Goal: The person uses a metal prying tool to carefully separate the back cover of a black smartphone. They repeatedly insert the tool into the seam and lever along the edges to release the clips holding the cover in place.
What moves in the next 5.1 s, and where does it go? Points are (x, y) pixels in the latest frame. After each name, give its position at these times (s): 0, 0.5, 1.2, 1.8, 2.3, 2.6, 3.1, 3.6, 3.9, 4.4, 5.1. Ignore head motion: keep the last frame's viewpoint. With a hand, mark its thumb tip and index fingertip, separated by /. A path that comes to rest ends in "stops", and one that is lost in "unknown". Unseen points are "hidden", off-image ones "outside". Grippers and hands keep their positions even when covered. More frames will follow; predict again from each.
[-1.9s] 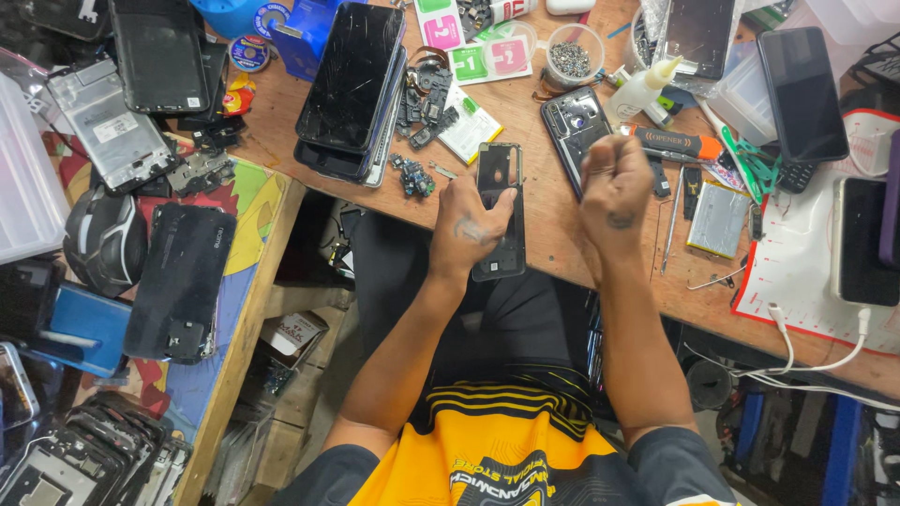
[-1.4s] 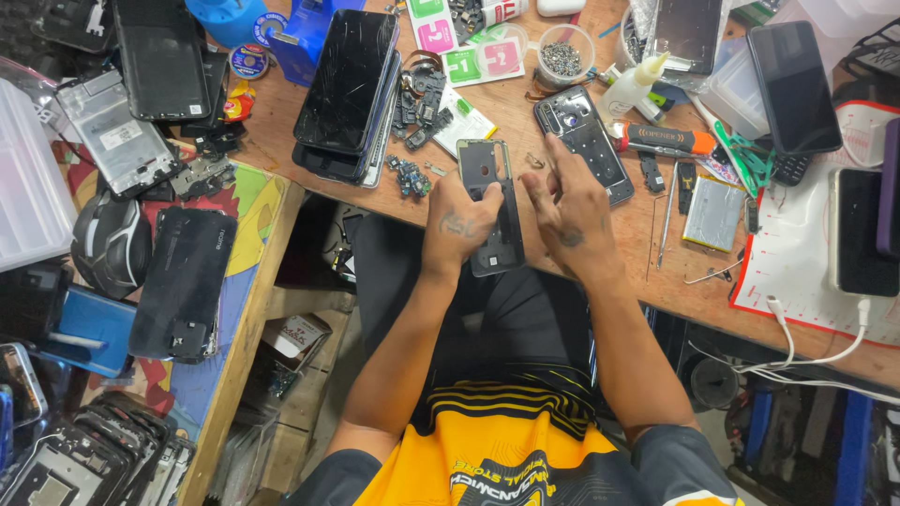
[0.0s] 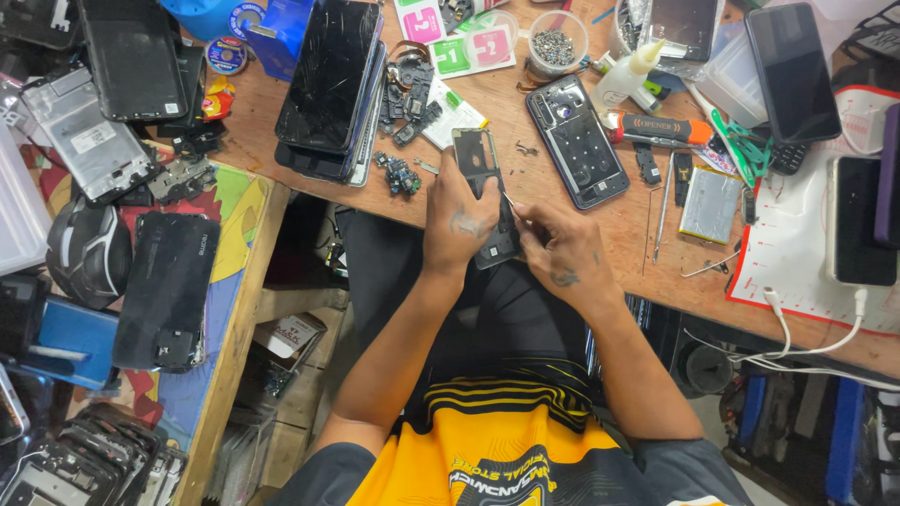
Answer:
thin metal prying tool: (512, 205) (509, 205) (526, 221) (516, 210) (517, 203) (512, 214) (516, 209) (514, 201) (508, 194) (527, 206) (520, 178)
left hand: (493, 176)/(472, 151) (499, 206)/(494, 173) (503, 222)/(484, 169) (507, 227)/(491, 168) stops
right hand: (521, 226)/(518, 207) (520, 227)/(518, 207) (536, 235)/(530, 207) (523, 242)/(517, 214) (537, 223)/(526, 200) (530, 236)/(521, 205) (529, 237)/(520, 210) (525, 226)/(517, 201) (519, 226)/(512, 197) (523, 218)/(527, 192) (509, 184)/(529, 185)

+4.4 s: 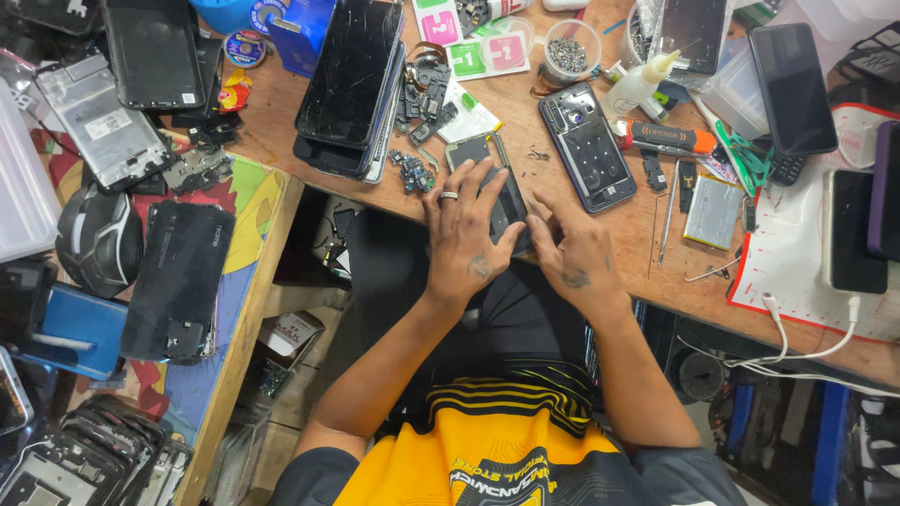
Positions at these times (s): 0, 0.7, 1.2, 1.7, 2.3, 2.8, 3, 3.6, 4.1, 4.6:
thin metal prying tool: (537, 208) (530, 180) (541, 184) (527, 205) (527, 195) (525, 201) stops
right hand: (533, 220)/(538, 194) (519, 186)/(538, 188) (529, 205)/(536, 189) (537, 232)/(532, 204) (532, 212)/(527, 188) (535, 222)/(530, 200) (536, 220)/(530, 197) (536, 223)/(531, 199) (535, 212)/(531, 188) (537, 223)/(532, 199)

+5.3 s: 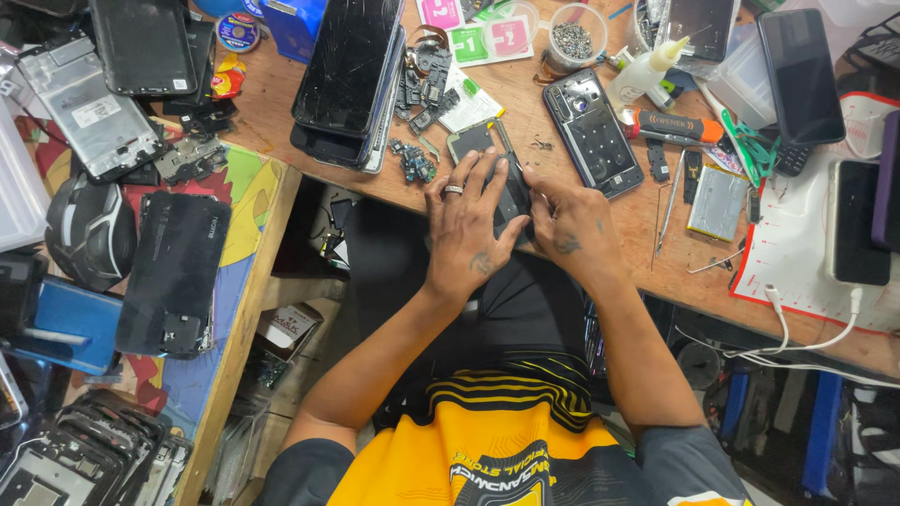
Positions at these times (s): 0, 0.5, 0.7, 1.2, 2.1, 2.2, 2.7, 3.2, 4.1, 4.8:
thin metal prying tool: (522, 170) (533, 191) (537, 195) (526, 175) (527, 175) (526, 173) (524, 169) (539, 193) (524, 169) (534, 190)
right hand: (535, 196)/(528, 174) (541, 212)/(537, 192) (545, 219)/(539, 195) (536, 200)/(531, 179) (535, 199)/(531, 176) (534, 196)/(528, 173) (532, 189)/(530, 163) (546, 205)/(542, 182) (533, 189)/(528, 167) (541, 207)/(536, 184)

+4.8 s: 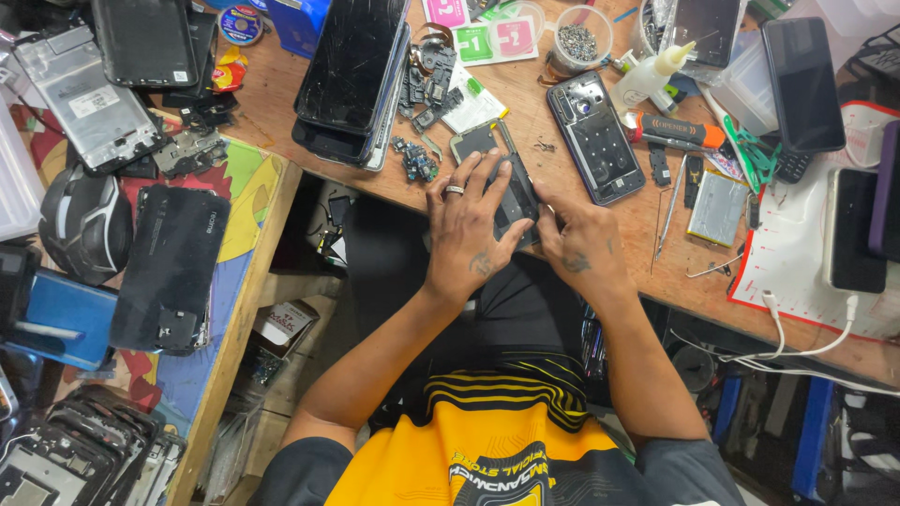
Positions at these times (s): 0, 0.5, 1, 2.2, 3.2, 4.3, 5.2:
thin metal prying tool: (536, 190) (530, 177) (527, 167) (583, 235) hidden hidden hidden
left hand: (527, 226)/(506, 164) (526, 225)/(507, 164) (526, 226)/(507, 164) (515, 205)/(510, 173) (513, 203)/(510, 168) (513, 205)/(508, 173) (535, 216)/(525, 174)
right hand: (543, 208)/(538, 184) (537, 203)/(531, 175) (533, 182)/(530, 158) (591, 182)/(584, 171) (547, 221)/(563, 216) (546, 211)/(557, 208) (589, 210)/(583, 183)

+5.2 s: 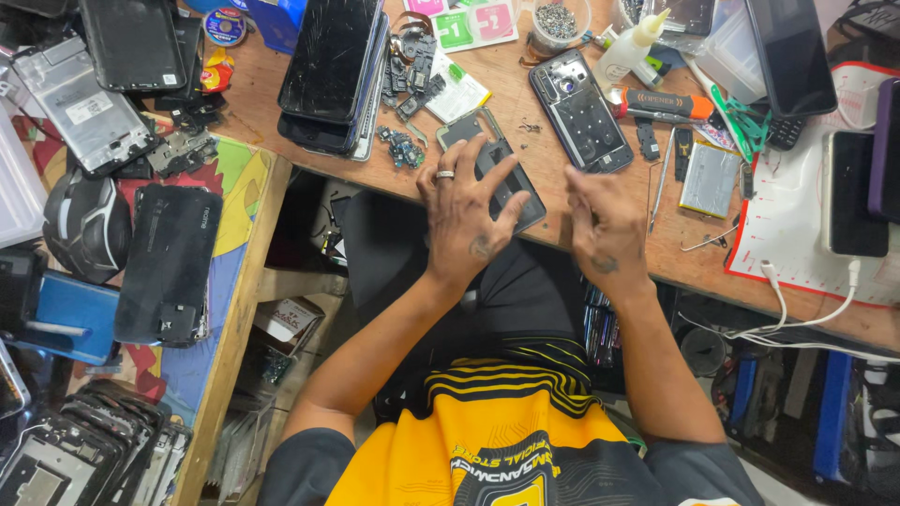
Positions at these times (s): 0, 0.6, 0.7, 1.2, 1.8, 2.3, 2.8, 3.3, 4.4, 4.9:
thin metal prying tool: hidden (539, 204) (541, 202) (543, 195) (541, 202) (536, 192) (561, 198) (514, 175) (534, 155) (519, 148)
left hand: (524, 202)/(512, 160) (527, 210)/(516, 172) (528, 209)/(517, 171) (529, 212)/(516, 172) (528, 209)/(515, 171) (528, 209)/(514, 170) (526, 212)/(513, 170) (518, 218)/(512, 172) (524, 212)/(498, 148) (524, 214)/(493, 147)
right hand: (578, 194)/(570, 166) (548, 223)/(547, 210) (547, 221)/(546, 208) (549, 211)/(549, 198) (547, 215)/(547, 205) (542, 203)/(545, 202) (540, 193)/(546, 183) (523, 198)/(533, 184) (513, 182)/(536, 164) (513, 150)/(533, 148)

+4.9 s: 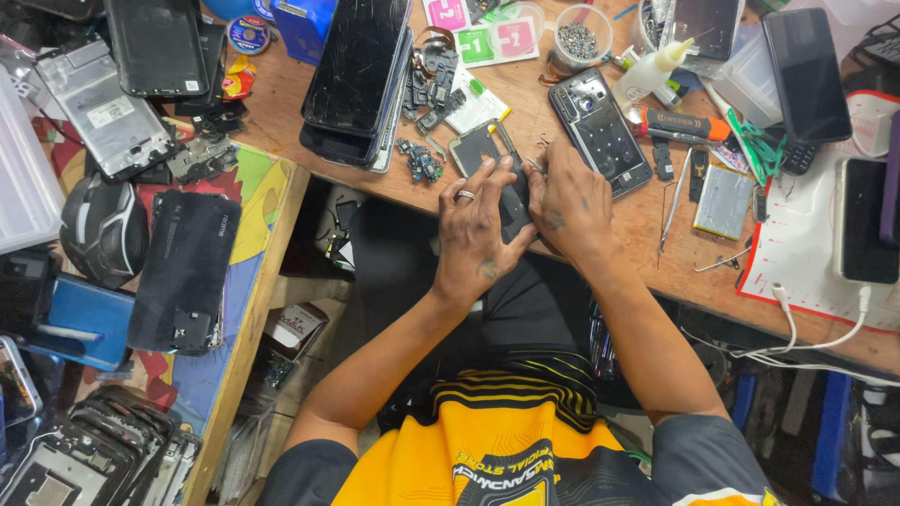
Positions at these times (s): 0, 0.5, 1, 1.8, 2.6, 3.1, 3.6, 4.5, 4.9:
thin metal prying tool: (533, 164) (563, 159) (554, 211) (540, 194) (532, 179) (525, 169) (544, 173) (519, 158) (519, 159)
left hand: (536, 229)/(509, 164) (539, 230)/(511, 163) (535, 230)/(525, 184) (536, 230)/(522, 176) stops
right hand: (528, 166)/(547, 165) (564, 173)/(562, 143) (548, 217)/(544, 194) (548, 227)/(543, 194) (541, 213)/(532, 181) (536, 204)/(527, 170) (547, 184)/(538, 156) (534, 191)/(524, 161) (532, 185)/(523, 160)

